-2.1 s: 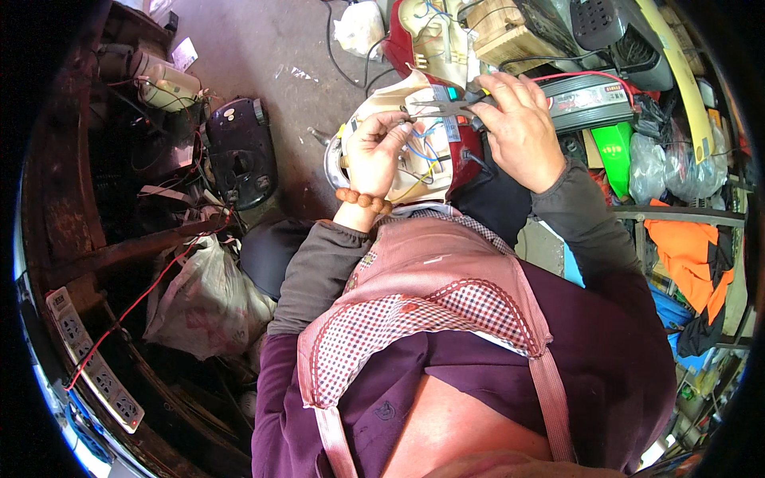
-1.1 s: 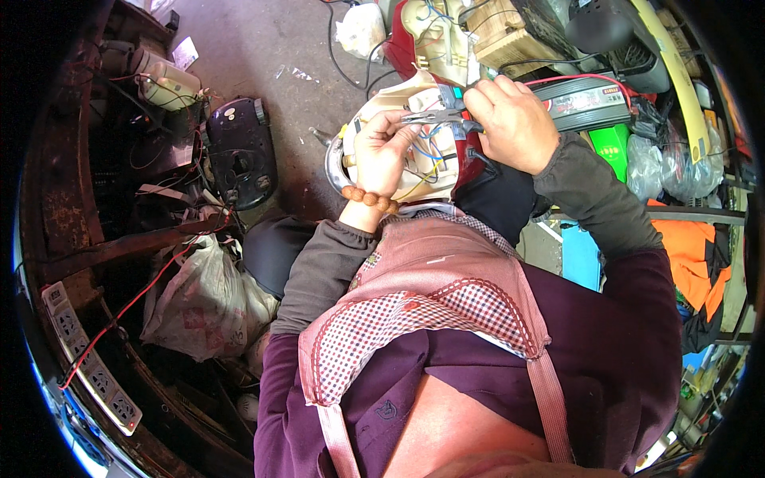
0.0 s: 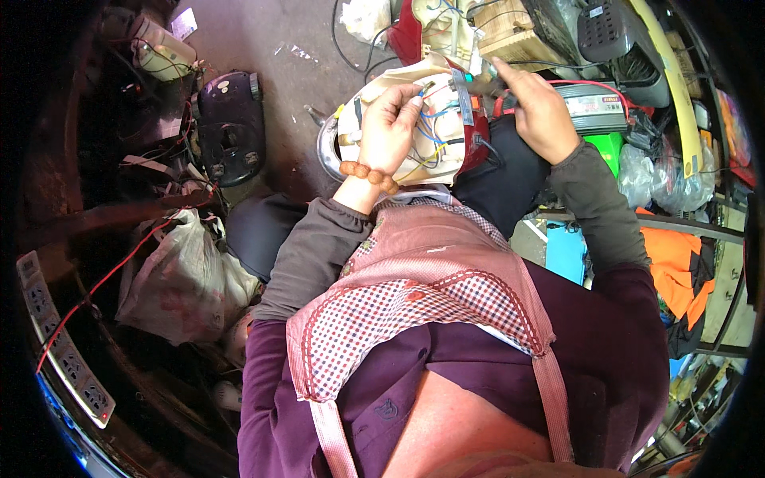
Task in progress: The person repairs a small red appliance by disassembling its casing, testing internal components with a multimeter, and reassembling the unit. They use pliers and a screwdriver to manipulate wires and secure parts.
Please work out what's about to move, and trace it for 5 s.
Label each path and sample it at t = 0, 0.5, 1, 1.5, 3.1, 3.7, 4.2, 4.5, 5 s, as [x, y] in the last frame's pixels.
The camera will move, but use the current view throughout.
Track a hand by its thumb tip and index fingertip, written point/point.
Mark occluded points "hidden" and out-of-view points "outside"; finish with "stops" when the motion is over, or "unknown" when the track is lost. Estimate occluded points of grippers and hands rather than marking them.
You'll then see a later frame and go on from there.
pliers with yellow and black handles: [491, 81] [479, 65] [485, 68] [488, 63] [481, 65] [484, 65] stops
left hand: [421, 102]/[423, 92] [428, 102]/[426, 96] [442, 104]/[437, 100] [449, 102]/[449, 97] stops
right hand: [513, 96]/[497, 59] [456, 73]/[460, 71] [459, 74]/[461, 68] [467, 72]/[471, 71] [457, 68]/[461, 74] [462, 75]/[467, 78] [470, 80]/[475, 83] stops

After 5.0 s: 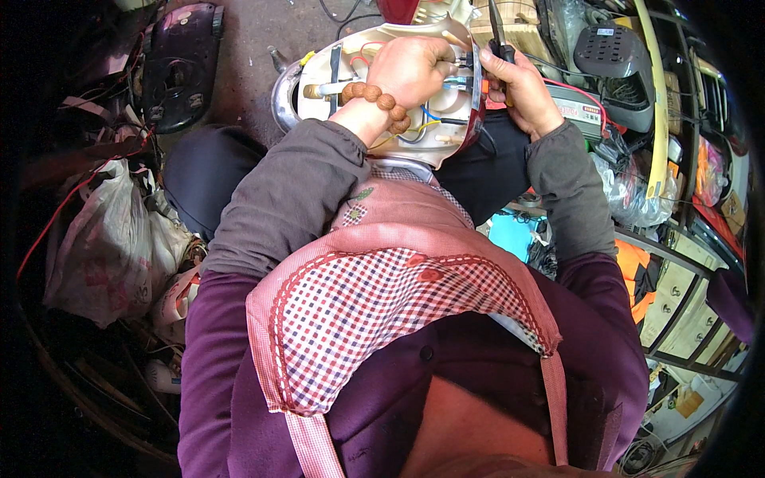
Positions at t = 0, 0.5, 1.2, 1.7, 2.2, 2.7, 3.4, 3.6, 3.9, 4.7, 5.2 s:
red appliance with open cream interior: [385, 94] [386, 93] [389, 92] [388, 92] [389, 92] [387, 90] [387, 90] [389, 87] [393, 88] [391, 100] [419, 98]
pliers with yellow and black handles: [501, 47] [505, 54] [504, 52] [502, 53] [500, 54] [505, 54] [503, 51] [503, 51] [501, 53] [483, 75] [513, 60]
left hand: [450, 68]/[447, 62] [448, 69]/[445, 62] [448, 64]/[448, 58] [450, 64]/[449, 60] [441, 66]/[441, 58] [446, 65]/[446, 62] [436, 68]/[430, 66] [434, 67]/[431, 62] [359, 30]/[349, 17] [376, 47]/[363, 33] [369, 54]/[362, 37]
right hand: [479, 52]/[480, 57] [493, 64]/[486, 59] [485, 63]/[479, 56] [482, 66]/[478, 63] [479, 63]/[475, 60] [484, 64]/[480, 59] [484, 59]/[479, 55] [486, 58]/[482, 56] [483, 62]/[476, 61] [463, 95]/[472, 66] [488, 87]/[501, 53]

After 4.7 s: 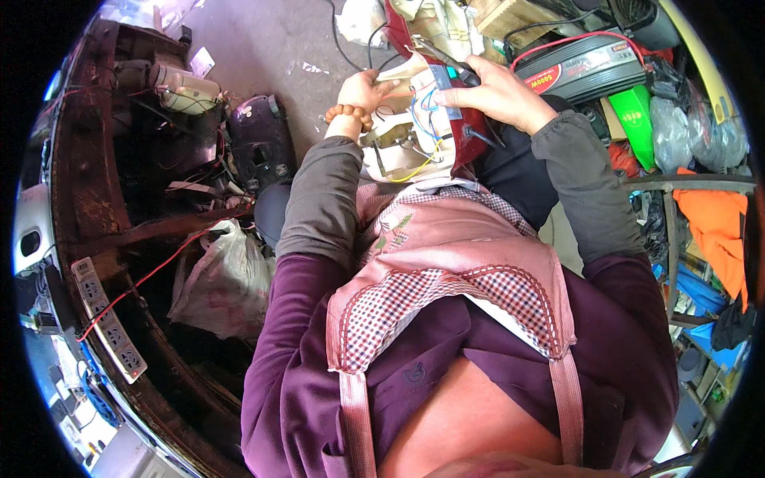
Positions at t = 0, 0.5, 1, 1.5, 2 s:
red appliance with open cream interior: [416, 125] [426, 116] [372, 97] [377, 98] [391, 94]
pliers with yellow and black handles: [460, 71] [459, 45] [473, 47] stops
left hand: [393, 86]/[381, 79] [379, 97]/[370, 86] [325, 105]/[325, 103] [328, 118]/[322, 115] [338, 110]/[334, 90]
right hand: [447, 98]/[452, 68] [446, 82]/[452, 44] [454, 65]/[466, 42] [398, 40]/[409, 22] [455, 65]/[454, 36]

